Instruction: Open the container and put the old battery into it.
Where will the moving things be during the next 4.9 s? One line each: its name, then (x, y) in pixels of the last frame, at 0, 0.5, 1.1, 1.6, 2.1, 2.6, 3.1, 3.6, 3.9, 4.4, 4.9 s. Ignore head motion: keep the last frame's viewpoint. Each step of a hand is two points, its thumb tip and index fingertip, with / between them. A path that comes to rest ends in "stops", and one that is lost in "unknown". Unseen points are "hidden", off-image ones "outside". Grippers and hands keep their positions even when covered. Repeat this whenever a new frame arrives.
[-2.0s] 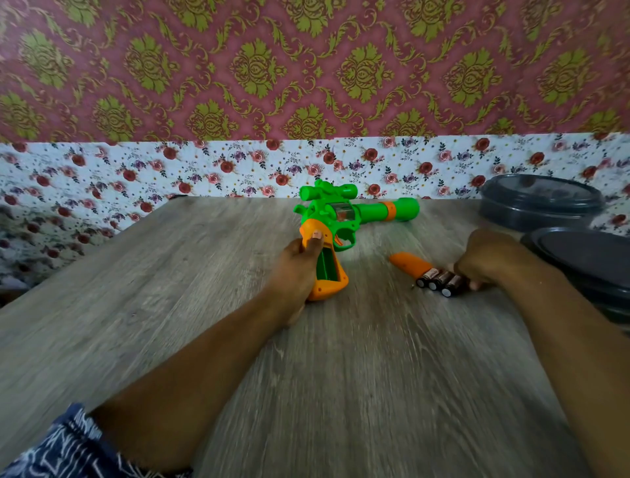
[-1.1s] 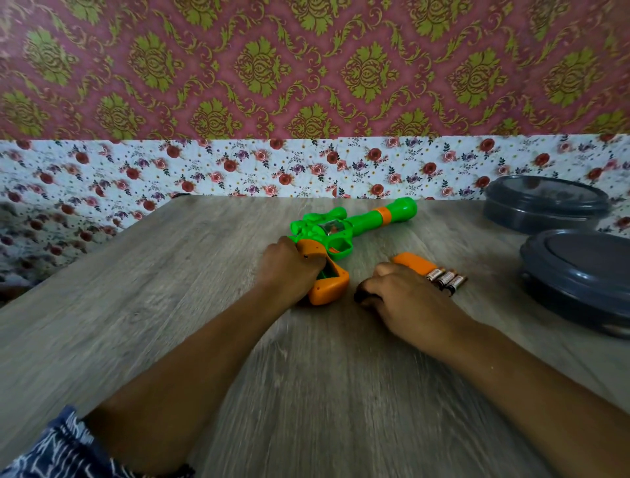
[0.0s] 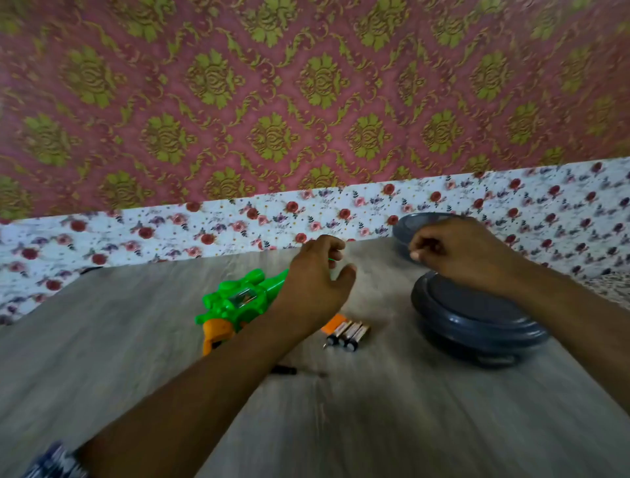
round translucent grey container: (408, 242) (444, 248) (433, 234) (280, 311) outside outside (33, 466) (25, 471) (36, 447) (35, 444) (62, 428)
round dark grey lid: (423, 223) (439, 224) (431, 204) (275, 252) (10, 385) (22, 397) (50, 386) (34, 392) (31, 341) (61, 342) (84, 336)
left hand: (353, 262)/(344, 243) (415, 254)/(429, 219) (417, 251)/(419, 203) (303, 331)/(185, 202) outside outside outside outside outside outside outside
right hand: (411, 253)/(408, 254) (468, 249)/(453, 229) (466, 242)/(457, 217) (326, 320)/(317, 273) outside outside/(2, 425) (38, 470)/(49, 402) outside/(32, 403) (10, 370)/(21, 323) (14, 371)/(29, 342) (127, 342)/(139, 333)

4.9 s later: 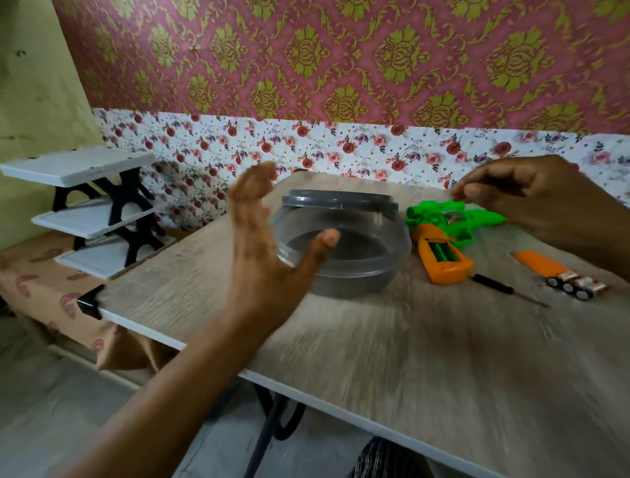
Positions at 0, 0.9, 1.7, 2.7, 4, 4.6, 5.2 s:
round translucent grey container: (342, 251) (342, 251) (342, 251) (342, 251) (342, 251) (342, 251) (334, 276)
round dark grey lid: (340, 201) (340, 201) (340, 201) (340, 201) (343, 203) (342, 221) (334, 223)
AA battery: (561, 279) (561, 279) (563, 276) (434, 226) (331, 258) (331, 258) hidden
pair of AA batteries: (584, 287) (585, 283) (576, 287) (506, 247) (341, 259) (341, 259) hidden
left hand: (345, 225)/(279, 158) (553, 272)/(569, 243) (561, 278)/(566, 263) (455, 248)/(440, 219) (325, 224)/(327, 183) (311, 245)/(322, 203) (306, 287)/(320, 214)
right hand: (454, 187)/(441, 191) (560, 284)/(607, 286) (560, 280)/(587, 278) (489, 250)/(494, 230) (373, 219)/(365, 194) (376, 250)/(370, 221) (364, 299)/(352, 208)

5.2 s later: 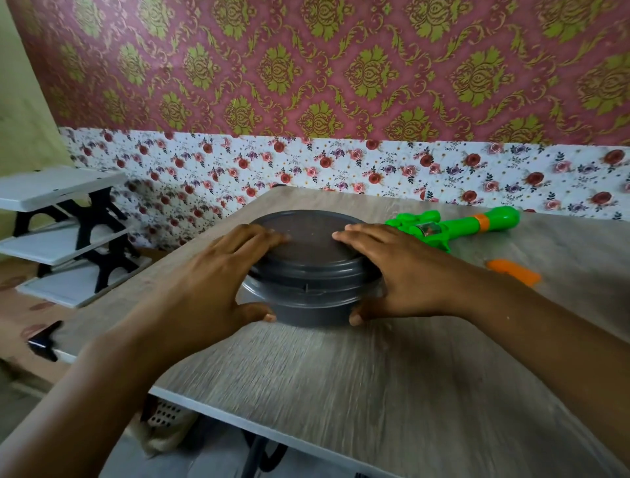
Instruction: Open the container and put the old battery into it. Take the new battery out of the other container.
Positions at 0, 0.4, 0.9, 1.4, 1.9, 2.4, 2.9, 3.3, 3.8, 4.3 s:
round translucent grey container: (312, 298) (311, 297) (311, 296) (313, 299) (306, 300) (481, 273) outside outside outside outside
round dark grey lid: (310, 242) (312, 244) (313, 247) (313, 252) (306, 251) (475, 209) outside outside outside outside
left hand: (282, 312)/(294, 235) (281, 297)/(288, 249) (261, 203)/(251, 218) (269, 214)/(271, 227) (262, 223)/(267, 236) (438, 144)/(446, 163) (623, 145)/outside outside (625, 202)/(618, 207) outside
right hand: (343, 322)/(327, 227) (341, 306)/(340, 246) (319, 226)/(327, 218) (296, 228)/(309, 207) (320, 207)/(325, 202) (569, 165)/(560, 204) outside outside outside outside

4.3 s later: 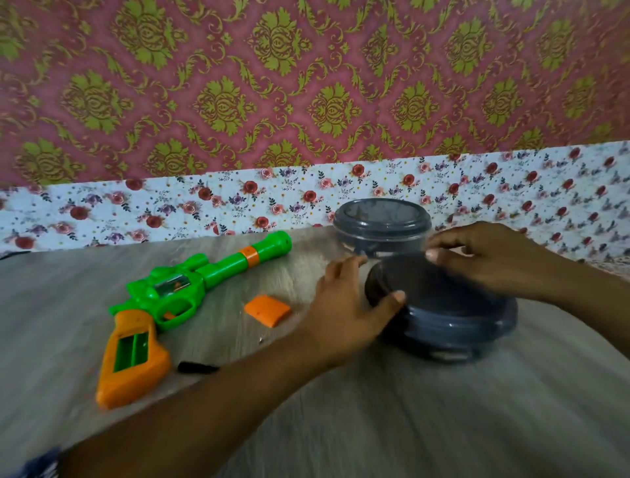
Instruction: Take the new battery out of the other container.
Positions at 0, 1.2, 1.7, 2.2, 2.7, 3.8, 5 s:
round translucent grey container: (441, 333) (419, 339) (430, 338) (436, 352) (425, 365) (404, 331) (403, 334)
round dark grey lid: (442, 291) (416, 294) (433, 291) (436, 306) (426, 322) (501, 293) (457, 273)
left hand: (409, 297)/(372, 251) (410, 352)/(365, 298) (386, 335)/(359, 299) (405, 363)/(371, 326) (406, 382)/(336, 267) (388, 381)/(367, 325) (383, 339)/(368, 331)
right hand: (423, 250)/(415, 250) (429, 288)/(391, 289) (444, 259)/(463, 279) (369, 252)/(378, 268) (342, 264)/(360, 281) (522, 226)/(508, 268) (409, 272)/(412, 252)

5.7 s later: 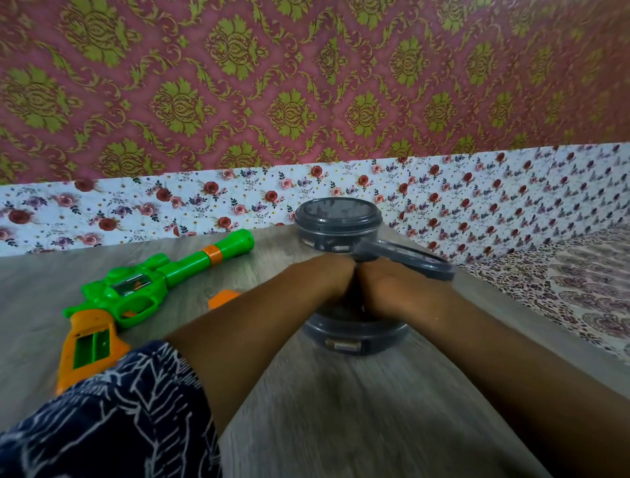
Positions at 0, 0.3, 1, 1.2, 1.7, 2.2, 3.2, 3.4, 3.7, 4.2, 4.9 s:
round translucent grey container: (356, 325) (356, 325) (356, 325) (356, 325) (356, 325) (356, 325) (356, 325) (356, 325) (356, 325) (340, 310) (326, 332)
round dark grey lid: (406, 259) (406, 259) (406, 259) (406, 259) (406, 259) (406, 259) (406, 259) (406, 259) (394, 259) (376, 259) (318, 291)
AA battery: hidden hidden (291, 296) (268, 313) (216, 301) (231, 339) (251, 366) (254, 367) hidden hidden hidden
AA battery: hidden hidden hidden hidden (239, 305) (238, 343) (252, 366) (257, 365) (257, 365) hidden hidden
AA battery: hidden hidden hidden hidden (239, 274) (248, 310) (262, 369) (266, 367) (266, 367) hidden hidden
left hand: (349, 285)/(348, 279) (344, 284)/(340, 273) (291, 299)/(287, 301) (266, 318)/(262, 314) (213, 308)/(213, 305) (227, 344)/(219, 327) (241, 353)/(248, 346) (240, 346)/(249, 339) (305, 360)/(286, 279) (336, 351)/(294, 271) (326, 344)/(289, 269)
right hand: (359, 290)/(352, 284) (352, 294)/(347, 288) (340, 318)/(337, 316) (348, 317)/(334, 319) (241, 296)/(228, 280) (245, 334)/(227, 336) (261, 335)/(249, 321) (251, 317)/(248, 327) (322, 246)/(316, 249) (383, 275)/(377, 255) (291, 338)/(307, 270)

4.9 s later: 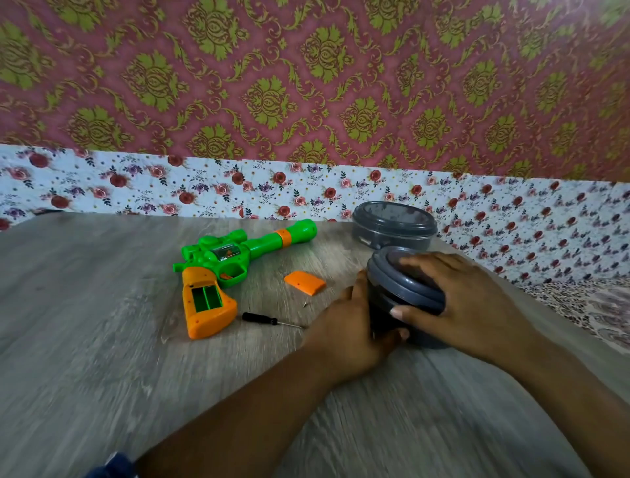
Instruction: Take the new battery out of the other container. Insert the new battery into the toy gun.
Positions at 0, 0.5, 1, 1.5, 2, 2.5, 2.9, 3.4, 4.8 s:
round translucent grey container: (408, 317) (407, 320) (434, 323) (430, 322) (434, 323) (427, 326) (432, 324) (449, 309) (458, 311)
round dark grey lid: (418, 279) (421, 284) (431, 285) (425, 285) (426, 285) (422, 288) (431, 284) (453, 276) (461, 280)
left hand: (408, 327)/(372, 259) (395, 329)/(372, 277) (404, 330)/(404, 257) (402, 328)/(406, 279) (401, 327)/(397, 291) (404, 333)/(405, 294) (419, 327)/(404, 265) (409, 324)/(388, 274) (227, 271)/(203, 291)
right hand: (387, 315)/(394, 261) (386, 326)/(380, 259) (398, 242)/(401, 249) (388, 234)/(394, 235) (379, 228)/(390, 234) (394, 224)/(400, 230) (423, 247)/(435, 265) (461, 242)/(481, 260) (316, 245)/(311, 227)

